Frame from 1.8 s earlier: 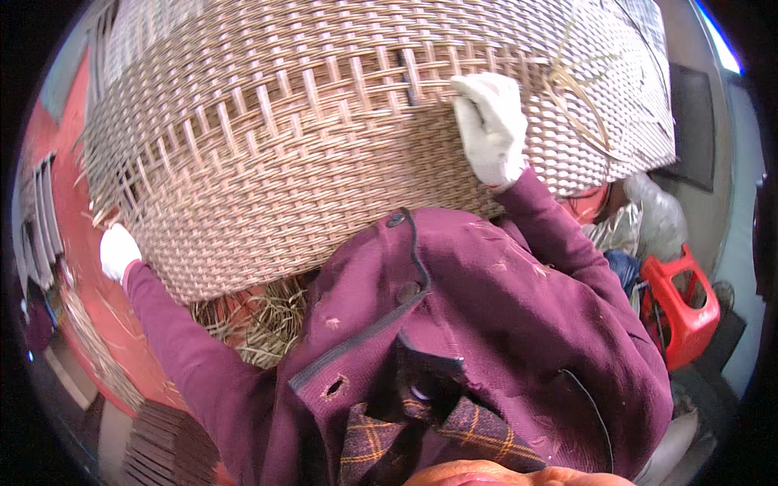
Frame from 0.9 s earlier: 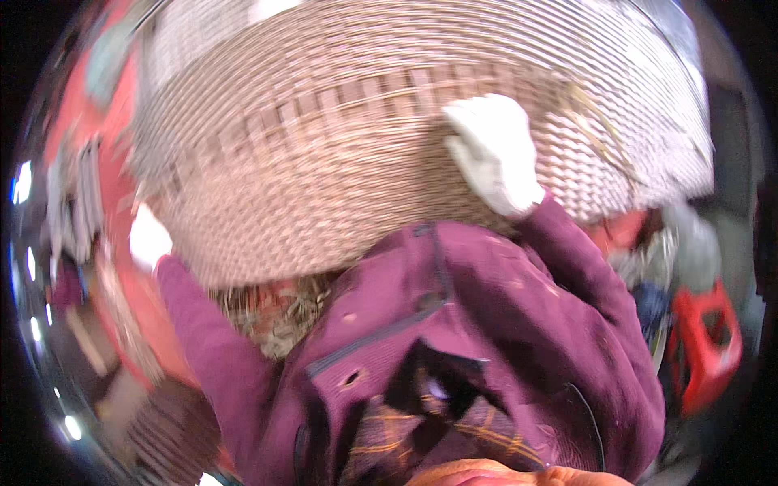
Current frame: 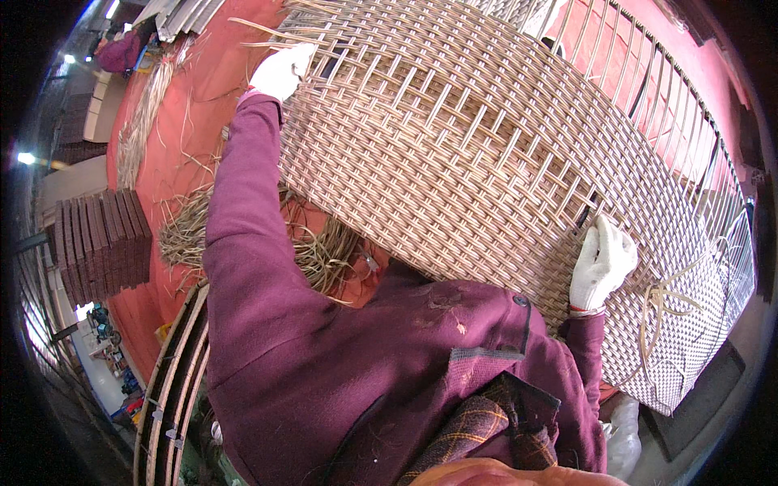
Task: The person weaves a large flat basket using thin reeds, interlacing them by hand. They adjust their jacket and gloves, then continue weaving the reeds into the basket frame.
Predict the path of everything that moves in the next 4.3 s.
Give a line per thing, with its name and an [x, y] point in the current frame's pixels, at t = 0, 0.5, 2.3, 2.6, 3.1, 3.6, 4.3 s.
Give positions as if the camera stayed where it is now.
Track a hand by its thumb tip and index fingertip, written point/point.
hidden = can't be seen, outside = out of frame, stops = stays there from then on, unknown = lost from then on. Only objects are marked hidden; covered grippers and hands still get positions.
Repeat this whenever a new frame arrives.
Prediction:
left hand: [302, 57]/[310, 49] [331, 31]/[313, 39] [393, 74]/[391, 69] [435, 106]/[423, 100] [480, 110]/[480, 103] [593, 266]/[599, 244] [556, 254]/[567, 248]
right hand: [596, 229]/[602, 215] [596, 239]/[603, 223] [518, 185]/[530, 162] [516, 181]/[532, 155] [573, 242]/[597, 228] [604, 268]/[620, 255] [528, 329]/[529, 309]

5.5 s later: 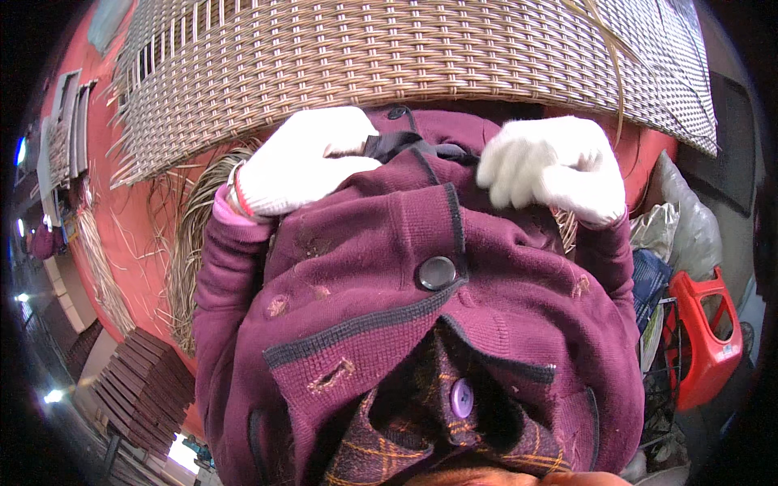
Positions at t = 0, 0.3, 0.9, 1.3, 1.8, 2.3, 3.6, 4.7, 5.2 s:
left hand: [360, 163]/[368, 150] [360, 180]/[376, 161] [402, 115]/[410, 104] [408, 119]/[420, 107] [385, 94]/[379, 90] [387, 107]/[381, 98] [279, 88]/[280, 76] [269, 68]/[263, 57] [311, 127]/[311, 102]
right hand: [534, 191]/[526, 204] [445, 127]/[431, 110] [428, 119]/[421, 111] [433, 118]/[423, 109] [431, 106]/[409, 92] [410, 113]/[396, 100] [392, 148]/[373, 149] [424, 145]/[398, 138] [435, 154]/[408, 144]

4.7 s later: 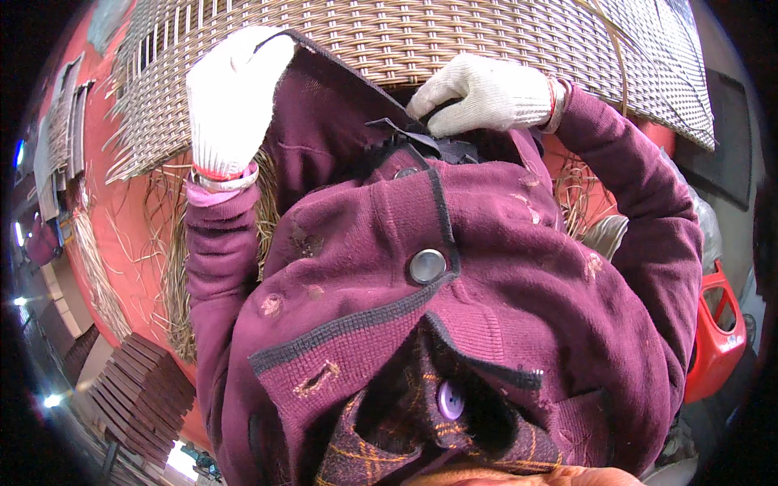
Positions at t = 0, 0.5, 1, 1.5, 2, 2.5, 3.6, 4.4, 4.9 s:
left hand: [279, 50]/[272, 39] [321, 109]/[321, 85] [389, 134]/[405, 122] [409, 127]/[410, 119] [329, 62]/[339, 41] [376, 267]/[416, 239] [287, 195]/[254, 178] [331, 135]/[330, 118] [328, 148]/[325, 143]
right hand: [437, 130]/[410, 124] [449, 138]/[420, 129] [454, 131]/[430, 118] [430, 137]/[412, 114] [461, 68]/[458, 48] [488, 175]/[462, 138] [474, 144]/[456, 118] [381, 153]/[362, 146] [374, 149]/[347, 125]

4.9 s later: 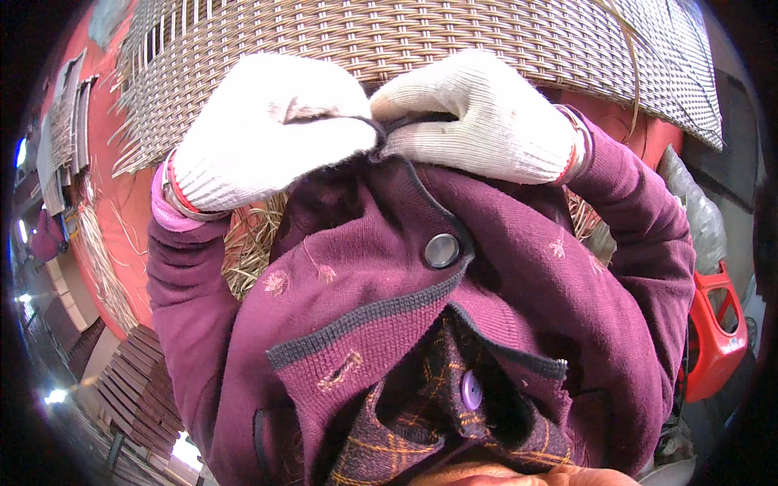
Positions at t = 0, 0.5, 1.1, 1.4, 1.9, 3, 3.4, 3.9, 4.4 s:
left hand: [352, 142]/[347, 136] [371, 157]/[385, 126] [389, 127]/[372, 122] [394, 130]/[373, 122] [409, 122]/[403, 112] [339, 81]/[346, 68] [340, 53]/[357, 31] [481, 195]/[474, 168] [444, 138]/[443, 126]
right hand: [396, 144]/[369, 118] [424, 142]/[404, 119] [417, 131]/[404, 99] [423, 129]/[410, 103] [436, 122]/[432, 102] [448, 161]/[416, 145] [464, 156]/[446, 170] [506, 158]/[483, 122] [482, 145]/[464, 89]

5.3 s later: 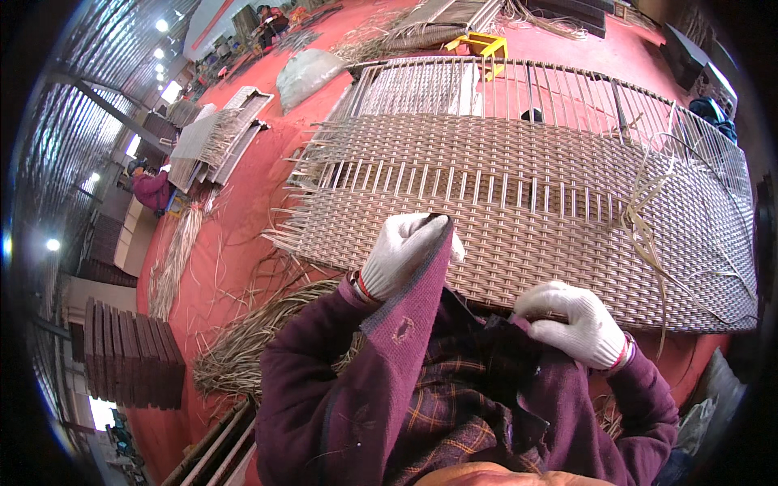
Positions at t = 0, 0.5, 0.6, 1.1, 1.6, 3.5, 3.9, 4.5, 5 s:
left hand: [443, 220]/[455, 251] [329, 178]/[345, 202] [300, 186]/[317, 206] [218, 237]/[227, 244] [192, 259]/[198, 260] [541, 356]/[536, 352] [540, 354]/[532, 349] [536, 312]/[530, 314] [449, 309]/[442, 326]
right hand: [532, 331]/[525, 314] [504, 368]/[493, 352] [500, 371]/[488, 352] [485, 314]/[468, 297] [362, 330]/[368, 325] unknown

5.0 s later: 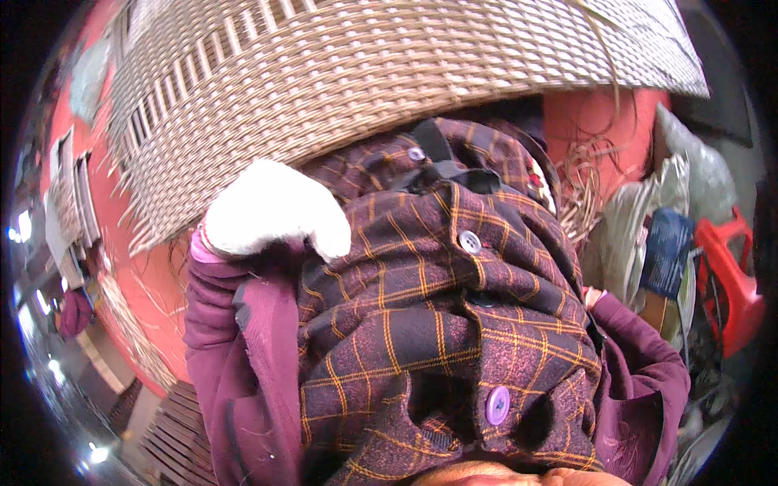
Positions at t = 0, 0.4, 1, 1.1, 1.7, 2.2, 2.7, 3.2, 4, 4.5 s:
bunch of thin tan weaving reeds: [596, 24] [596, 24] [596, 24] [596, 24] [596, 24] [596, 24] outside [554, 34] outside outside
left hand: [316, 224]/[329, 241] [322, 312]/[324, 318] [367, 310]/[359, 309] [368, 320]/[360, 317] [305, 256]/[302, 249] [371, 110]/[374, 105] outside [503, 8]/outside outside outside
right hand: [536, 286]/[534, 280] [545, 242]/[545, 238] [550, 235]/[551, 232] [550, 235]/[552, 232] [541, 203]/[543, 199] [565, 60]/[545, 52] outside [524, 16]/outside [535, 3]/outside outside

